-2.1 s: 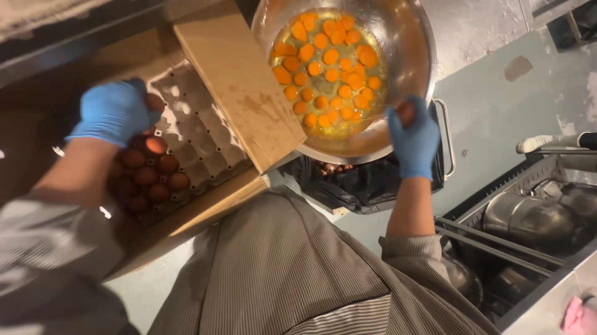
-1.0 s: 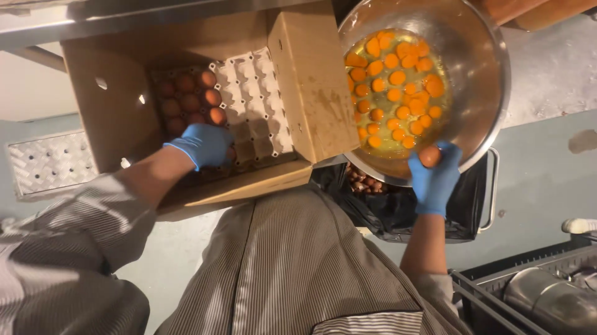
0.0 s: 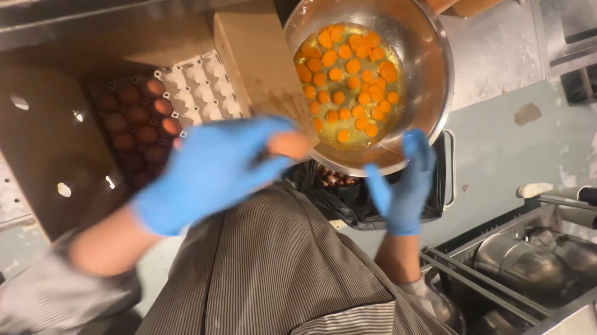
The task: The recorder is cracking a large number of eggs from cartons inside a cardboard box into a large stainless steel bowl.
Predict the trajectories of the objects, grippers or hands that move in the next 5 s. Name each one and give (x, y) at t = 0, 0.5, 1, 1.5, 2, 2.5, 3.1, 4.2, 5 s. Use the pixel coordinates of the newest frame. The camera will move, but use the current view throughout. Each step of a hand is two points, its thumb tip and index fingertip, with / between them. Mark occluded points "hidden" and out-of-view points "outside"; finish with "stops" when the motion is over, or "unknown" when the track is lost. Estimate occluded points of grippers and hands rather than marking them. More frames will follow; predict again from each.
brown egg: (289, 144) (391, 163) (391, 126) hidden hidden hidden hidden hidden hidden
brown egg: (178, 143) (181, 139) (184, 136) (186, 133) (363, 158) (393, 145) (445, 162) hidden hidden
brown egg: (171, 126) (171, 126) (171, 126) (171, 126) (171, 126) (173, 121) (177, 115) (390, 137) hidden
brown egg: (163, 106) (163, 106) (163, 106) (163, 106) (163, 106) hidden hidden hidden (253, 88)
left hand: (289, 161)/(290, 131) (218, 128)/(201, 112) (193, 145)/(193, 147) (190, 135)/(178, 130) (324, 167)/(312, 144) (186, 120)/(179, 117) (178, 117)/(168, 110) (178, 115)/(169, 101) (259, 117)/(252, 72)
right hand: (371, 164)/(411, 138) (381, 157)/(395, 149) (379, 123)/(395, 115) (425, 165)/(463, 159) (352, 154)/(371, 136) (381, 140)/(397, 135) (439, 155)/(465, 148) (375, 135)/(396, 128) (414, 163)/(455, 151)

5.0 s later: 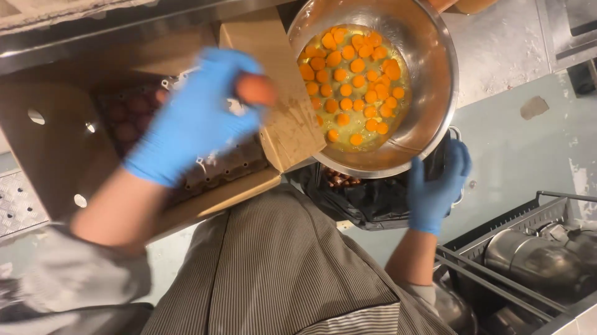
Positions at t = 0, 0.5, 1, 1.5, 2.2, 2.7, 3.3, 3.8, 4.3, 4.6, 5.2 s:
brown egg: (255, 89) (383, 162) (395, 134) hidden hidden hidden hidden hidden hidden hidden hidden
brown egg: (162, 96) (162, 96) (199, 96) (264, 97) (383, 150) (385, 125) hidden hidden hidden hidden hidden
brown egg: (138, 103) (138, 103) (138, 103) (138, 103) hidden hidden (333, 145) (389, 159) (396, 129) (467, 157) hidden
brown egg: (117, 112) (117, 112) (117, 112) (117, 112) (117, 112) (117, 112) (117, 112) hidden hidden hidden (343, 179)
left hand: (262, 118)/(254, 74) (233, 94)/(227, 75) (180, 93)/(178, 88) (265, 118)/(263, 83) (165, 102)/(157, 100) (143, 102)/(138, 104) (331, 156)/(330, 125) (169, 89)/(154, 79) (121, 104)/(118, 106) (124, 114)/(119, 112) (335, 174)/(338, 138)
right hand: (413, 160)/(452, 148) (373, 161)/(389, 152) (384, 132)/(402, 126) (419, 162)/(454, 151) (368, 154)/(388, 143) (371, 124)/(391, 119) (369, 168)/(414, 139) (372, 158)/(392, 148) (381, 124)/(400, 119) (443, 150)/(468, 149) (335, 170)/(365, 142)

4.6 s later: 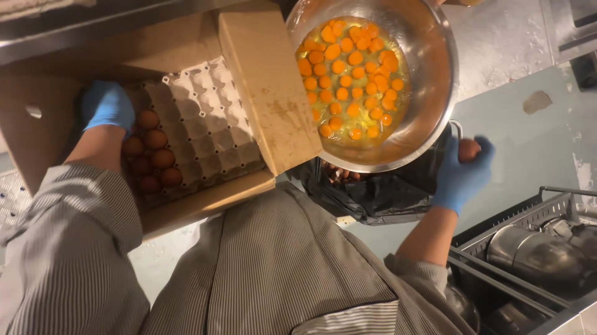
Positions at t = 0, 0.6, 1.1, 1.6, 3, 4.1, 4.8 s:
brown egg: hidden (341, 164) (386, 147) (431, 125) hidden hidden hidden
brown egg: (139, 111) (139, 111) hidden hidden (411, 123) hidden hidden
brown egg: (114, 119) (114, 119) hidden hidden hidden (390, 156) (420, 118)
left hand: (121, 102)/(116, 100) (329, 164)/(334, 126) (162, 83)/(147, 73) (146, 104)/(142, 103) (133, 113)/(125, 110) (245, 120)/(228, 102) (154, 124)/(150, 122)
right hand: (443, 141)/(470, 141) (332, 160)/(362, 131) (379, 143)/(397, 134) (421, 116)/(436, 113) (395, 122)/(416, 114) (381, 150)/(394, 141) (404, 114)/(421, 107)

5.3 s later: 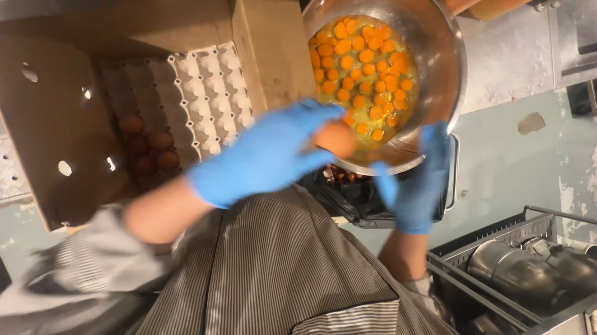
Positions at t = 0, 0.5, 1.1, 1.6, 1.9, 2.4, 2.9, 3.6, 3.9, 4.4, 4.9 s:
brown egg: (334, 139) (396, 164) (392, 108) (467, 137) hidden hidden hidden hidden hidden hidden hidden
brown egg: (132, 124) hidden hidden (154, 96) (275, 93) (383, 164) (403, 120) hidden hidden hidden hidden
brown egg: (160, 140) (160, 140) (160, 140) (160, 140) hidden hidden hidden (362, 165) (395, 160) (401, 118) (401, 100)
left hand: (327, 159)/(336, 113) (185, 102)/(168, 94) (139, 116)/(135, 111) (148, 93)/(142, 91) (268, 112)/(266, 75) (241, 115)/(230, 84) (168, 133)/(165, 133) (355, 179)/(353, 141) (224, 135)/(210, 115) (173, 159)/(169, 155) (176, 163)/(168, 155)
right hand: (378, 162)/(420, 137) (382, 160)/(401, 153) (377, 107)/(395, 101) (448, 125)/(468, 123) (420, 158)/(466, 143) (376, 157)/(390, 147) (389, 120)/(407, 112) (344, 166)/(381, 142) (378, 160)/(395, 152) (381, 120)/(407, 105) (382, 99)/(404, 89)

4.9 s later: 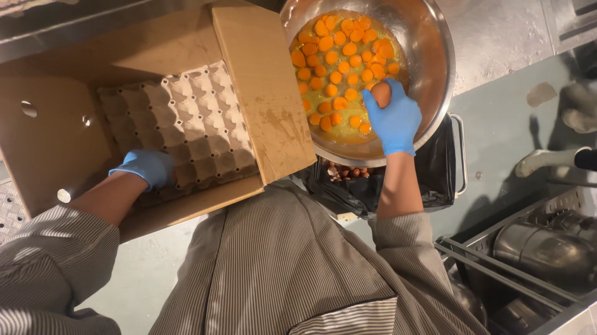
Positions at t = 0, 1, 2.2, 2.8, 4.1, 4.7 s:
brown egg: (172, 177) (261, 153) (364, 120) hidden (475, 137) hidden
brown egg: hidden hidden hidden hidden (137, 122) (374, 148)
left hand: (171, 179)/(164, 172) (276, 176)/(270, 140) (141, 153)/(138, 152) (150, 157)/(140, 150) (146, 137)/(137, 115) (272, 154)/(263, 122)
right hand: (366, 93)/(388, 80) (406, 155)/(440, 129) (397, 107)/(415, 104) (336, 119)/(352, 113) (458, 136)/(479, 123) (356, 148)/(373, 131)

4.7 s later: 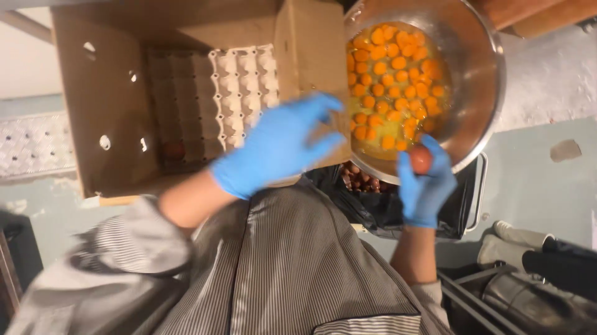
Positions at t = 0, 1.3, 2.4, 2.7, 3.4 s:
brown egg: (174, 150) (228, 133) (434, 132) (476, 139) hidden
pulp egg tray: (216, 108) (216, 108) (220, 107) (215, 106) (130, 123)
left hand: (336, 141)/(334, 109) (232, 149)/(224, 127) (226, 157)/(250, 130) (225, 165)/(245, 124) (112, 160)/(118, 115)
right hand: (399, 156)/(420, 144) (439, 176)/(475, 162) (419, 128)/(443, 122) (455, 133)/(478, 128) (451, 157)/(480, 138)

